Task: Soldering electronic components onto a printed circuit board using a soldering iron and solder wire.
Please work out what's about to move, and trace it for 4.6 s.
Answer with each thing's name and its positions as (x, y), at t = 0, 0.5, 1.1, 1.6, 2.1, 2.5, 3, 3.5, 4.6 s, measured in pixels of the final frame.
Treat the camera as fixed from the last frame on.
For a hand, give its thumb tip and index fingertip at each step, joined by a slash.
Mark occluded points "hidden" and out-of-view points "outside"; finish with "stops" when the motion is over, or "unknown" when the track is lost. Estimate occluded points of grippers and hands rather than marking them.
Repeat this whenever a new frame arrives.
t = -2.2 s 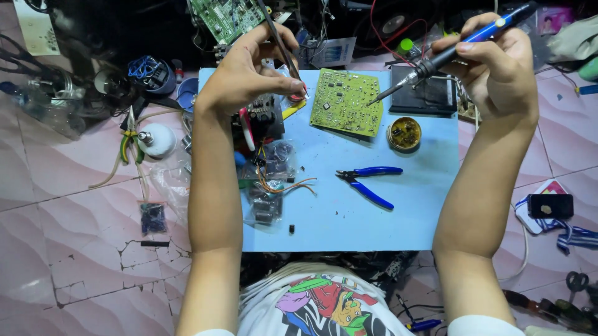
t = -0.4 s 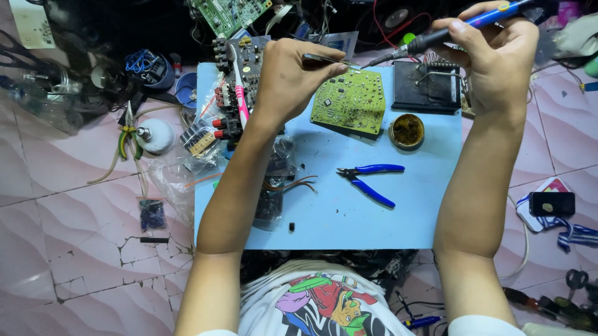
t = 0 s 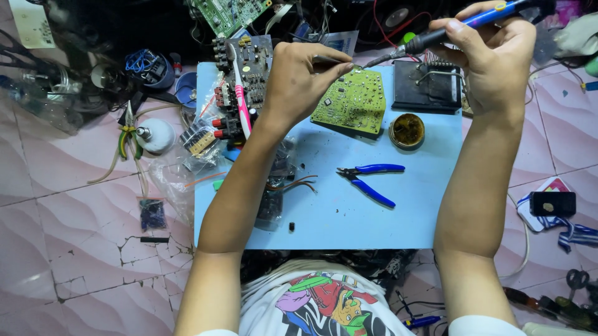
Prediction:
blue and black soldering iron: (450, 31) (449, 33) (445, 32) (448, 30) (448, 31) (449, 30) (475, 23) (457, 26) (481, 21)
metal tweezers: (335, 63) (333, 63) (329, 60) (332, 65) (331, 63) (329, 57) (309, 46) (326, 52) (310, 41)
left hand: (355, 66)/(352, 58) (352, 68)/(350, 61) (349, 66)/(345, 55) (349, 71)/(353, 58) (344, 65)/(349, 55) (347, 59)/(346, 53) (326, 48)/(327, 46) (347, 59)/(344, 45) (331, 41)/(331, 36)
right hand: (447, 22)/(459, 19) (447, 25)/(456, 22) (445, 25)/(456, 19) (443, 23)/(453, 19) (439, 35)/(455, 19) (440, 33)/(454, 20) (471, 20)/(475, 16) (452, 22)/(466, 14) (480, 18)/(493, 12)

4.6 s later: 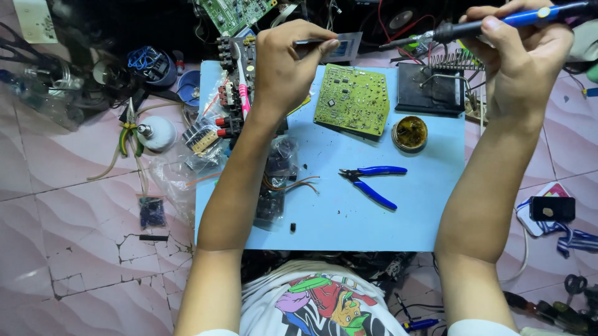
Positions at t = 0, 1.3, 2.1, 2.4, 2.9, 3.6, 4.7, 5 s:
blue and black soldering iron: (487, 24) (486, 22) (469, 27) (468, 28) (480, 29) (479, 27) (485, 23) (476, 24)
metal tweezers: (316, 41) (328, 51) (337, 54) (336, 52) (329, 45) (324, 45) (323, 40) (328, 49)
left hand: (337, 42)/(337, 37) (345, 51)/(345, 51) (357, 59)/(356, 46) (352, 52)/(354, 49) (350, 52)/(345, 41) (344, 47)/(342, 44) (338, 42)/(337, 32) (351, 55)/(350, 41)
right hand: (486, 22)/(499, 16) (492, 17)/(500, 16) (463, 23)/(476, 17) (465, 24)/(477, 16) (476, 30)/(494, 15) (476, 27)/(501, 6) (478, 21)/(508, 3) (467, 24)/(492, 7)

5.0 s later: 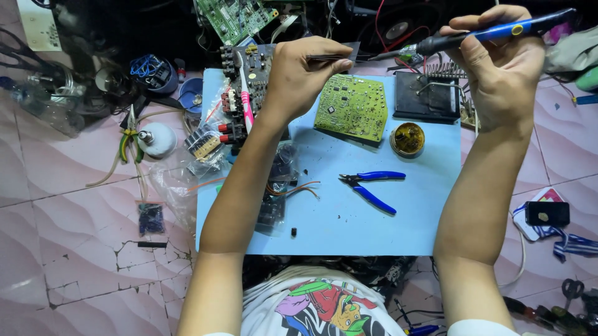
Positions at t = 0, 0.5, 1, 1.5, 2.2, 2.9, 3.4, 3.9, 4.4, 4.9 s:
blue and black soldering iron: (471, 36) (461, 42) (476, 35) (473, 36) (462, 38) (467, 33) (503, 27) (466, 32) (491, 26) (485, 28)
metal tweezers: (331, 58) (330, 55) (327, 51) (329, 56) (335, 58) (332, 54) (322, 42) (334, 54) (328, 50) (328, 55)
left hand: (352, 64)/(352, 51) (347, 57)/(347, 56) (346, 57)/(345, 44) (352, 64)/(351, 49) (351, 59)/(353, 56) (353, 61)/(353, 47) (339, 45)/(339, 36) (358, 57)/(359, 45) (351, 52)/(352, 38) (340, 52)/(349, 51)
right hand: (462, 36)/(486, 20) (449, 45)/(472, 23) (472, 31)/(493, 17) (470, 26)/(489, 21) (453, 28)/(471, 25) (464, 22)/(483, 21) (513, 11)/(527, 19) (464, 19)/(479, 21) (501, 11)/(513, 15) (490, 13)/(505, 15)

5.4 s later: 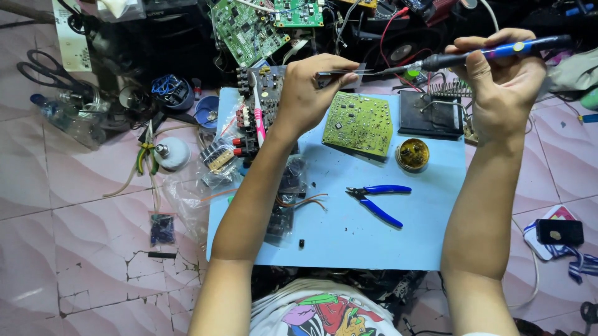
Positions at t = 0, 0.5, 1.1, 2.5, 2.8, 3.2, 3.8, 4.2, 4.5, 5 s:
blue and black soldering iron: (472, 57) (473, 57) (469, 58) (483, 55) (471, 57) (473, 56) (471, 55) (469, 57) (469, 59) (484, 50)
left hand: (357, 77)/(358, 64) (346, 73)/(354, 69) (360, 79)/(361, 67) (365, 78)/(366, 66) (364, 79)/(368, 69) (358, 80)/(367, 72) (361, 77)/(364, 65) (363, 80)/(368, 71) (353, 78)/(363, 73) (354, 68)/(353, 54)
right hand: (471, 50)/(492, 43) (471, 52)/(494, 41) (466, 53)/(487, 43) (484, 49)/(505, 39) (472, 52)/(491, 42) (477, 49)/(494, 43) (476, 49)/(494, 44) (468, 51)/(486, 45) (468, 53)/(485, 46) (505, 39)/(512, 38)

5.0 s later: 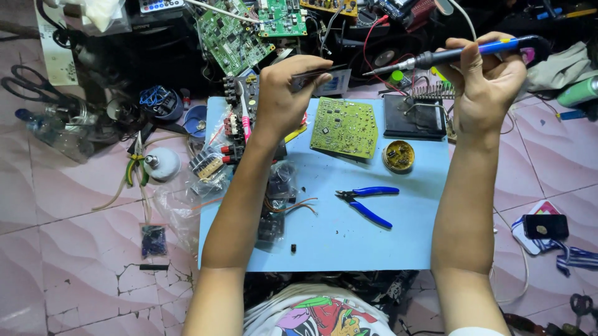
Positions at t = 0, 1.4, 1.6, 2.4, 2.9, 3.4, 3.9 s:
blue and black soldering iron: (454, 55) (569, 56) (566, 56) (460, 75) (464, 74) (464, 76) (473, 75)
metal tweezers: (318, 72) (307, 69) (310, 70) (299, 68) (295, 71) (294, 61) (279, 84)
left hand: (333, 76)/(331, 62) (314, 72)/(306, 56) (315, 72)/(309, 59) (296, 67)/(291, 60) (291, 65)/(286, 60) (287, 57)/(288, 48) (272, 70)/(272, 43)
right hand: (471, 44)/(479, 43) (586, 36)/outside (577, 36)/(594, 46) (442, 71)/(462, 68) (446, 68)/(466, 69) (451, 66)/(466, 71) (465, 60)/(484, 61)

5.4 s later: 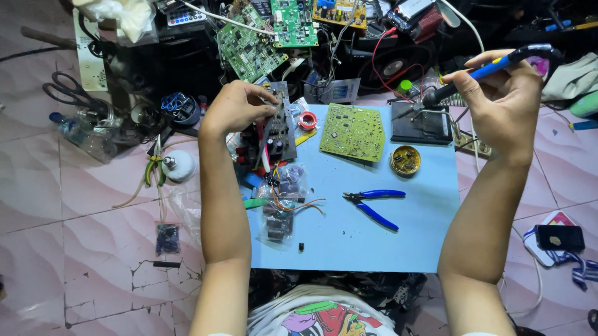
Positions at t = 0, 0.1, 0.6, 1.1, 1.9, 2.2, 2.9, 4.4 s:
blue and black soldering iron: (464, 80) (465, 80) (454, 84) (451, 85) (450, 85) (450, 85) (450, 83) (433, 87)
metal tweezers: (266, 126) (271, 129) (268, 130) (264, 126) (264, 132) hidden hidden (270, 111)
left hand: (276, 110)/(278, 108) (276, 111)/(279, 109) (276, 108)/(279, 104) (266, 104)/(268, 99) (260, 96)/(264, 95) (261, 87)/(258, 88) (256, 82)/(257, 85) (266, 84)/(259, 84)
right hand: (452, 70)/(470, 66) (453, 69)/(471, 65) (440, 77)/(457, 71) (438, 79)/(456, 69) (438, 77)/(455, 71) (437, 77)/(454, 71) (440, 75)/(457, 68) (419, 83)/(435, 74)

